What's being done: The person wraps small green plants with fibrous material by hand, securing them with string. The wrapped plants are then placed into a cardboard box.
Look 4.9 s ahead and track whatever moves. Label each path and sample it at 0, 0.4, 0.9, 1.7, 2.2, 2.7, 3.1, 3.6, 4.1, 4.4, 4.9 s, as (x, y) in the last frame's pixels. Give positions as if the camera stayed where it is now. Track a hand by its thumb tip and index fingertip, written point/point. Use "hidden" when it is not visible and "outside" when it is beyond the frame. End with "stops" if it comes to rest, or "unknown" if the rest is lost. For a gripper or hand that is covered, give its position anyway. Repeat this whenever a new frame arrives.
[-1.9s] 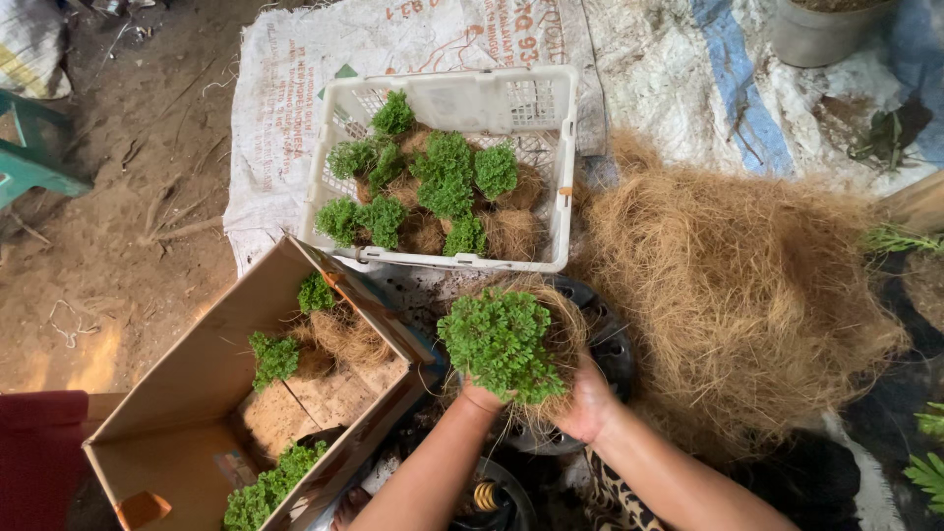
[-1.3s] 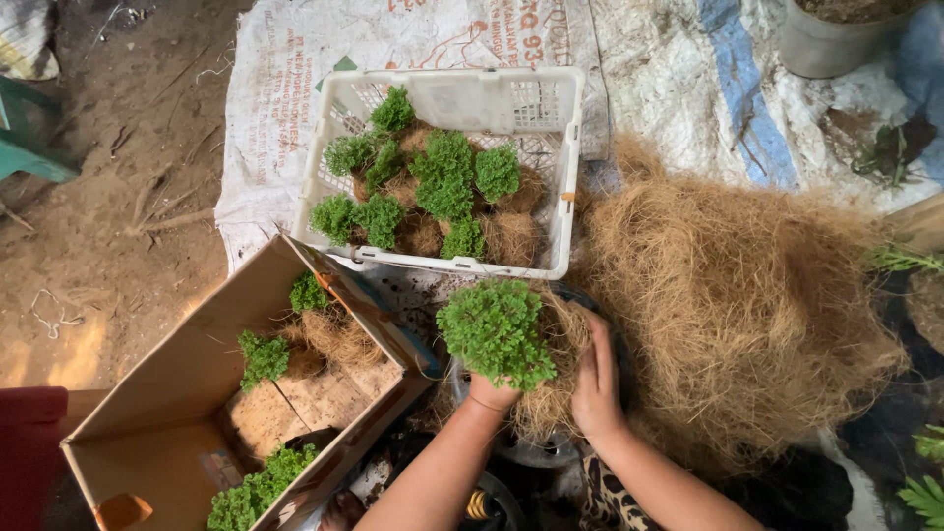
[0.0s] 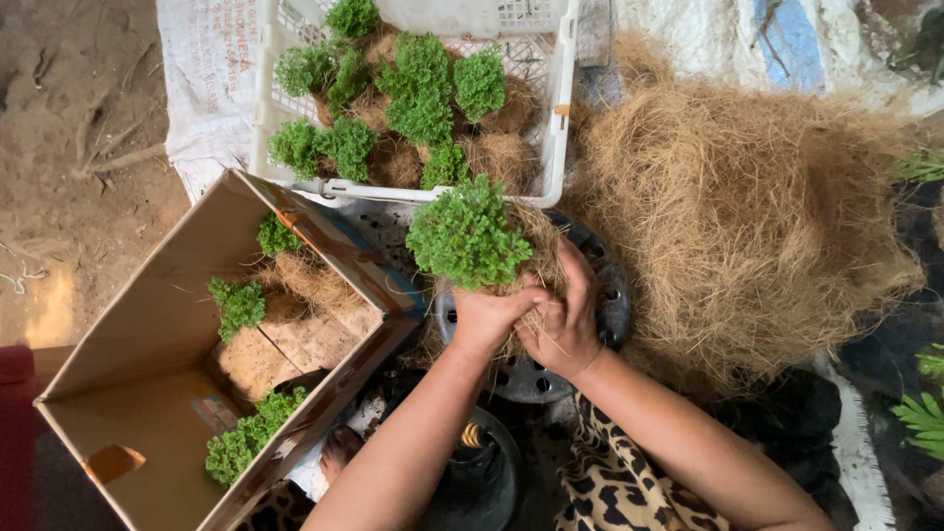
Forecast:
small green plant wrapped in coconut fiber: (490, 254) (482, 261) (480, 252) (479, 266) (456, 278) (459, 283) (426, 284) (399, 289) (362, 293) (356, 293) (371, 292)
spool of gold thread: (472, 435) (472, 435) (472, 435) (472, 435) (472, 435) (494, 430) (516, 425) (628, 297) (711, 200) (694, 283) hidden
left hand: (544, 294)/(515, 250) (518, 280)/(497, 245) (529, 289)/(510, 247) (510, 290)/(496, 253) (495, 304)/(483, 296) (495, 307)/(462, 264) (457, 301)/(444, 270) (434, 325)/(431, 287) (402, 329)/(395, 296) (401, 328)/(398, 299) (409, 327)/(405, 309)
right hand: (510, 312)/(554, 298) (520, 326)/(536, 289) (511, 313)/(510, 308) (578, 343)/(569, 274) (558, 468)/(535, 454) (456, 426)/(442, 407) (547, 456)/(513, 414) (616, 331)/(611, 291) (672, 204)/(695, 188) (673, 283)/(682, 272) (651, 352)/(671, 345)

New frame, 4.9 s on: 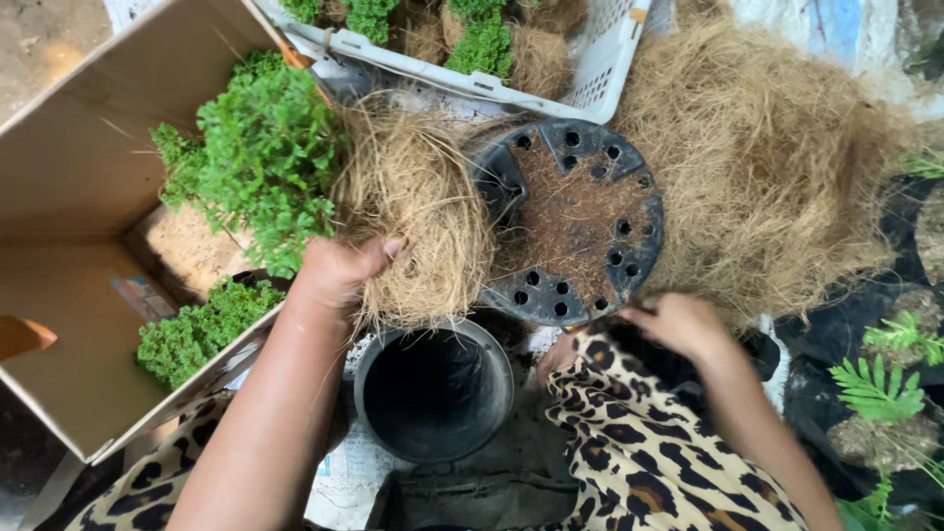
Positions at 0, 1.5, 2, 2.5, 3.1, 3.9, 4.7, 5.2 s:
small green plant wrapped in coconut fiber: (351, 192) (354, 236) (334, 226) (330, 224) (330, 227) (405, 286) (457, 336) (472, 350)
left hand: (396, 244)/(388, 222) (376, 295)/(375, 217) (359, 282)/(372, 227) (356, 281)/(370, 215) (355, 287)/(373, 233) (423, 247)/(435, 188) (483, 271)/(512, 236) (501, 277)/(522, 238)
right hand: (625, 314)/(641, 310) (674, 179)/(672, 180) (700, 183)/(708, 187) (578, 243)/(581, 234) (549, 248)/(555, 238) (607, 207)/(603, 208) (673, 163)/(638, 150) (581, 245)/(582, 220)

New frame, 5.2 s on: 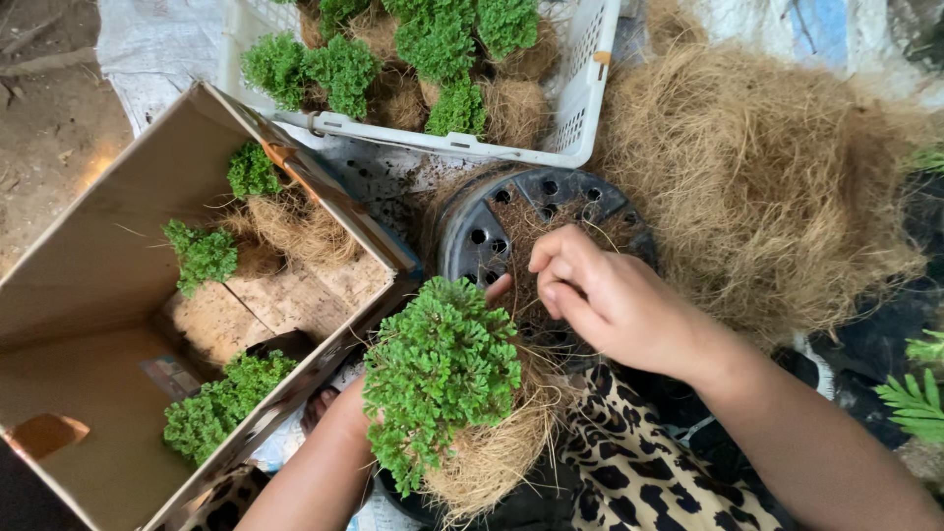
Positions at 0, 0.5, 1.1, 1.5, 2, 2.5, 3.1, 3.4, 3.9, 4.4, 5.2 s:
small green plant wrapped in coconut fiber: (460, 401) (470, 388) (452, 378) (447, 376) (385, 273) (386, 262) (439, 329) (455, 341) (412, 320) (426, 354) (430, 364)
left hand: (479, 328)/(503, 283) (467, 390)/(491, 376) (486, 343)/(501, 307) (475, 325)/(483, 294) (430, 281)/(407, 249) (402, 270)/(404, 225) (434, 355)/(470, 285) (459, 384)/(475, 325) (410, 360)/(428, 283) (419, 392)/(457, 317) (420, 402)/(467, 285)
right hand: (550, 291)/(547, 268) (537, 305)/(517, 283) (559, 297)/(560, 294) (567, 302)/(577, 306) (495, 398)/(494, 414) (473, 421)/(486, 438) (543, 257)/(531, 275) (560, 227)/(570, 257) (603, 197)/(605, 223) (509, 267)/(508, 270) (530, 249)/(526, 240)

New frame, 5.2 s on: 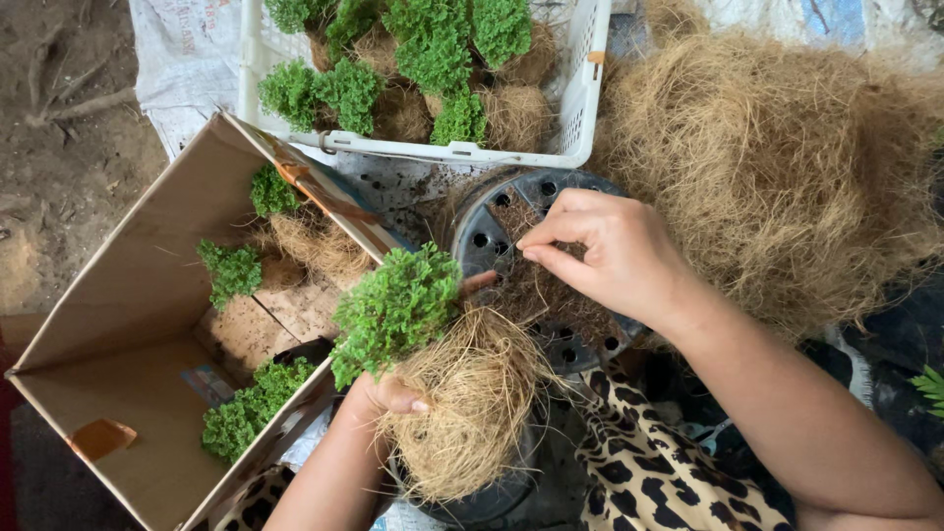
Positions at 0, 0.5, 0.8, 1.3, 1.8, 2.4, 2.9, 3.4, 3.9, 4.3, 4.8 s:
small green plant wrapped in coconut fiber: (440, 369) (447, 384) (448, 383) (460, 380) (445, 350) (463, 317) (395, 259) (394, 273) (453, 331) (491, 349) (500, 326)
left hand: (429, 405)/(475, 291) (433, 426)/(487, 293) (427, 426)/(482, 294) (448, 419)/(476, 309) (448, 382)/(462, 327) (493, 334)/(480, 292) (378, 246)/(420, 225) (369, 251)/(428, 233) (438, 345)/(470, 295) (495, 373)/(502, 324) (514, 337)/(506, 301)
right hand: (529, 254)/(525, 245) (551, 224)/(549, 238) (557, 208)/(550, 212) (513, 301)/(514, 298) (576, 296)/(583, 297) (519, 351)/(528, 360) (503, 392)/(525, 409) (525, 416)/(527, 439) (559, 281)/(544, 298) (561, 271)/(566, 300) (537, 326)/(546, 336)

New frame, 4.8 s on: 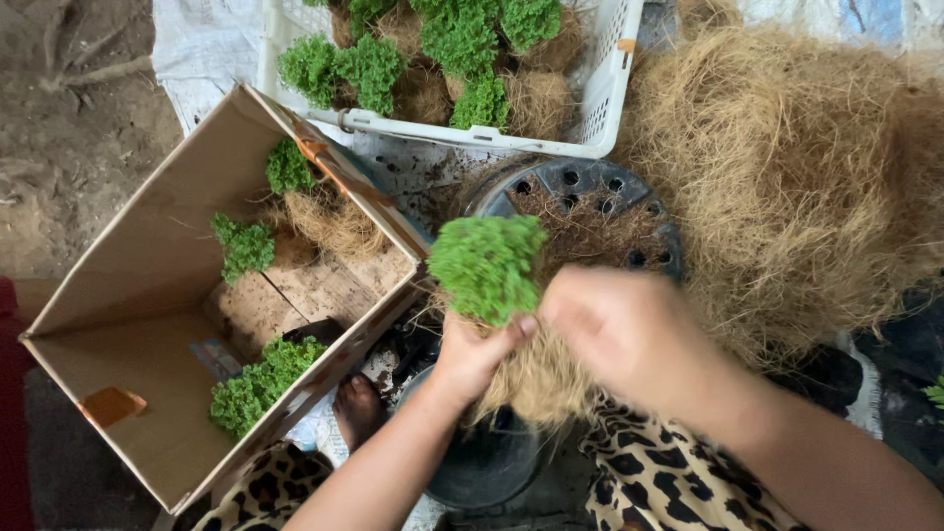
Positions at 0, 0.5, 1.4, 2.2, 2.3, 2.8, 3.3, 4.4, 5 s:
small green plant wrapped in coconut fiber: (512, 313) (426, 253) (484, 303) (521, 326) (520, 314) (487, 251) (525, 235) (513, 247) (503, 249)
left hand: (526, 324)/(519, 288) (407, 239)/(445, 227) (464, 291)/(499, 275) (547, 356)/(532, 290) (549, 347)/(523, 280) (519, 267)/(491, 234) (507, 302)/(471, 236) (549, 325)/(536, 239) (529, 299)/(529, 265)
right hand: (553, 313)/(561, 324) (507, 441)/(504, 435) (573, 274)/(541, 272) (571, 295)/(551, 283) (568, 292)/(564, 288) (536, 311)/(545, 304) (531, 314)/(578, 233) (556, 334)/(563, 215) (583, 288)/(583, 247)

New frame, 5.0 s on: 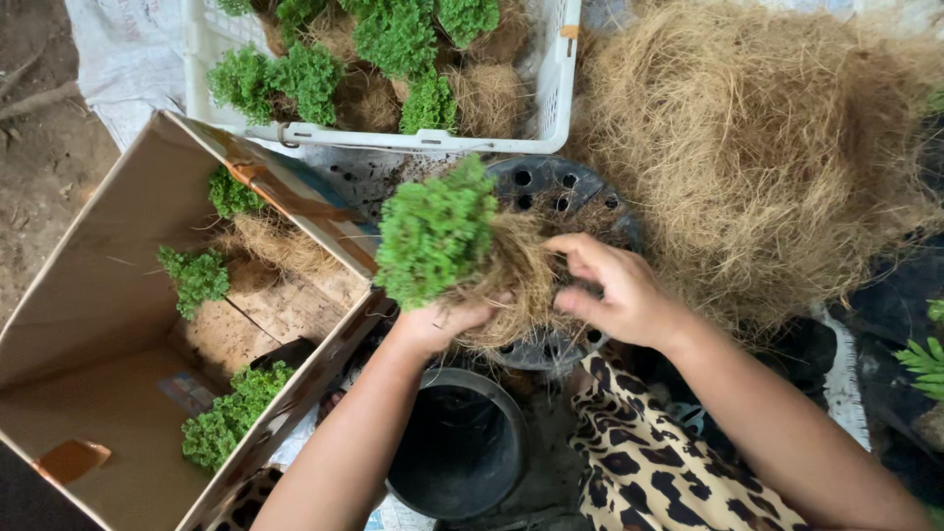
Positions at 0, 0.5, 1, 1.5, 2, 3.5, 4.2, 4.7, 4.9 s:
small green plant wrapped in coconut fiber: (465, 258) (387, 259) (407, 263) (436, 287) (428, 308) (487, 249) (496, 242) (500, 241) (511, 239)
left hand: (495, 307)/(495, 270) (418, 293)/(397, 250) (419, 281)/(405, 244) (396, 319)/(453, 276) (428, 340)/(436, 289) (521, 304)/(470, 241) (539, 302)/(497, 242) (543, 280)/(494, 231) (555, 281)/(502, 245)
right hand: (550, 290)/(547, 247) (547, 305)/(539, 308) (509, 350)/(500, 333) (487, 340)/(459, 321) (527, 275)/(533, 291) (542, 349)/(544, 353) (567, 332)/(566, 341) (577, 333)/(574, 343) (581, 334)/(578, 344)

